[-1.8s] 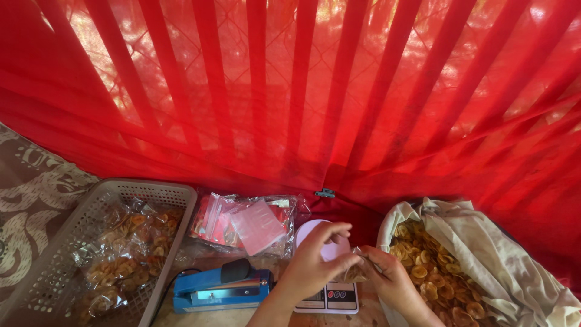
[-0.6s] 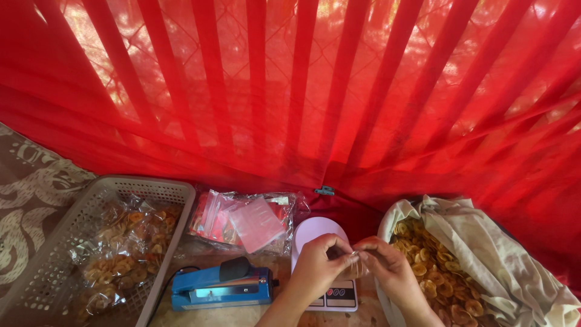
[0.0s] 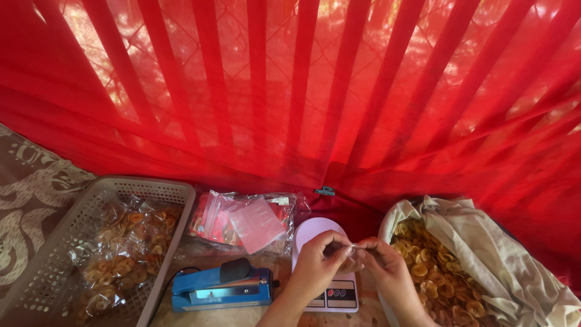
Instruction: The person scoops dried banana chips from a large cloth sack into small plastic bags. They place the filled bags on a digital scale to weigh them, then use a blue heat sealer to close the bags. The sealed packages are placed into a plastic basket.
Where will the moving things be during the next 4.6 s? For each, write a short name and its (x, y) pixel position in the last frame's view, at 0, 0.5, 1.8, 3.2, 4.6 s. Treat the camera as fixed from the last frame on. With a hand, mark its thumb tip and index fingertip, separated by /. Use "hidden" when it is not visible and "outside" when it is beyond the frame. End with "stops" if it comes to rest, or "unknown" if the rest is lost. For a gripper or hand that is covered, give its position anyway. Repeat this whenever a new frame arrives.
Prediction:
small clear bag filled with banana chips: (351, 261) (346, 261) (350, 262) (332, 254) (217, 277)
left hand: (350, 250)/(350, 248) (337, 238)/(333, 229) (341, 259)/(335, 244) (297, 245)/(303, 241) (230, 302)/(209, 298)
right hand: (361, 253)/(357, 248) (358, 254)/(354, 252) (366, 248)/(361, 245) (348, 229)/(334, 230) (256, 304)/(234, 284)

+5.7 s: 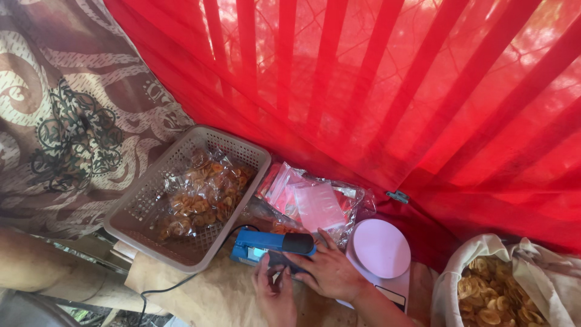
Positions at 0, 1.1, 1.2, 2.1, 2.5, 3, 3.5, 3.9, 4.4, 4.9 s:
left hand: (289, 271)/(268, 255) (287, 273)/(256, 254) (287, 272)/(256, 254) (287, 273)/(268, 259) (289, 271)/(270, 256) (287, 266)/(267, 252) (288, 268)/(265, 256) (287, 265)/(269, 250) (287, 266)/(265, 252) (288, 268)/(265, 253)
right hand: (300, 276)/(289, 252) (307, 266)/(299, 246) (307, 264)/(299, 246) (306, 264)/(300, 248) (307, 267)/(299, 246) (298, 254)/(286, 236) (304, 266)/(296, 247) (301, 256)/(291, 236) (301, 265)/(293, 245) (300, 263)/(292, 242)

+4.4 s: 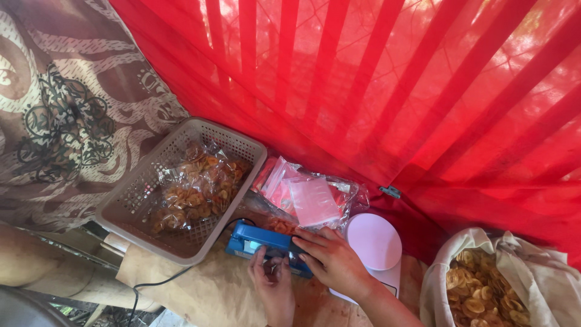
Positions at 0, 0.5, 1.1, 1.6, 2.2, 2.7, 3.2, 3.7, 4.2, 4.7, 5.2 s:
small clear bag filled with banana chips: (280, 232) (281, 233) (280, 231) (281, 232) (281, 232) (280, 235) (365, 264) (389, 258) stops
blue heat sealer: (271, 248) (271, 249) (270, 248) (272, 247) (273, 245) (275, 247) (288, 247) stops
left hand: (286, 262)/(265, 247) (287, 263)/(265, 248) (280, 267)/(259, 258) (274, 256)/(278, 260) (276, 257)/(279, 261) (281, 249)/(284, 254) (361, 248)/(362, 254) (385, 247)/(373, 222) (390, 258)/(391, 253) (387, 255)/(384, 242) (388, 253)/(387, 246)
right hand: (304, 260)/(295, 240) (302, 259)/(295, 237) (302, 262)/(297, 244) (303, 261)/(299, 242) (305, 259)/(300, 241) (304, 252)/(298, 213) (369, 269)/(374, 243) (409, 257)/(397, 253) (426, 253)/(412, 253) (396, 262)/(389, 249) (394, 263)/(390, 251)

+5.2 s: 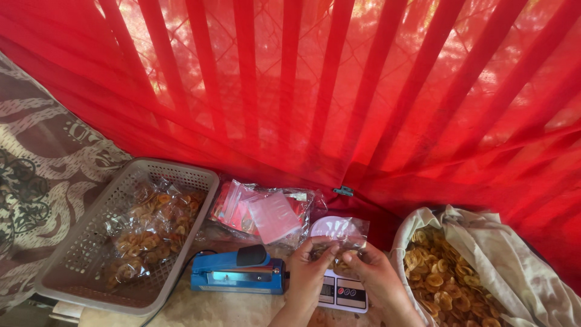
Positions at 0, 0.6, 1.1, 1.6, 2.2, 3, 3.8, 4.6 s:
small clear bag filled with banana chips: (341, 250) (342, 255) (342, 253) (340, 255) (185, 193) (162, 199) stops
small clear plastic bag: hidden hidden hidden hidden (273, 215) (273, 215) (279, 214) (357, 249)
left hand: (337, 248)/(335, 241) (336, 248)/(336, 244) (337, 250)/(334, 244) (335, 250)/(335, 249) (164, 192)/(166, 190) (240, 235)/(241, 222) (314, 272)/(314, 257) (341, 238)/(333, 218)
right hand: (346, 255)/(340, 245) (348, 255)/(343, 246) (352, 253)/(345, 246) (351, 253)/(344, 247) (327, 246)/(319, 238) (291, 238)/(282, 224) (279, 249)/(274, 236) (384, 250)/(377, 249)

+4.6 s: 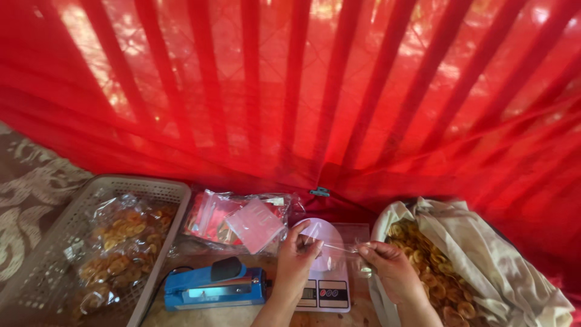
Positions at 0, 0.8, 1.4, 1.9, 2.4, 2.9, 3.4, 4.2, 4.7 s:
small clear plastic bag: (338, 252) (341, 270) (362, 257) (361, 245) (359, 237) (357, 231) (368, 251) (359, 246) (369, 256)
left hand: (321, 242)/(312, 223) (338, 268)/(335, 251) (350, 255)/(358, 239) (353, 244)/(359, 227) (352, 239)/(358, 222) (348, 227)/(348, 223) (356, 252)/(364, 237) (351, 248)/(358, 232) (362, 260)/(370, 245)
right hand: (364, 248)/(357, 248) (351, 267)/(346, 269) (404, 230)/(406, 220) (393, 220)/(386, 215) (372, 246)/(362, 236) (436, 282)/(431, 266) (438, 274)/(437, 267) (420, 258)/(422, 248) (386, 245)/(383, 236)

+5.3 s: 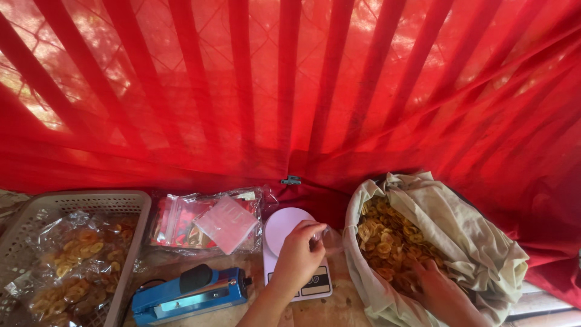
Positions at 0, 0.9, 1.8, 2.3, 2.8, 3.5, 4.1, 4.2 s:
left hand: (320, 243)/(325, 227) (326, 247)/(330, 232) (319, 243)/(323, 226) (323, 248)/(328, 231) (321, 242)/(324, 226) (327, 252)/(332, 236) (321, 248)/(324, 233) (320, 247)/(324, 232)
right hand: (410, 295)/(412, 264) (405, 277)/(399, 260) (403, 240)/(397, 233) (393, 252)/(401, 248) (389, 245)/(393, 240) (387, 228)/(380, 227) (397, 224)/(390, 222) (397, 226)/(391, 223)

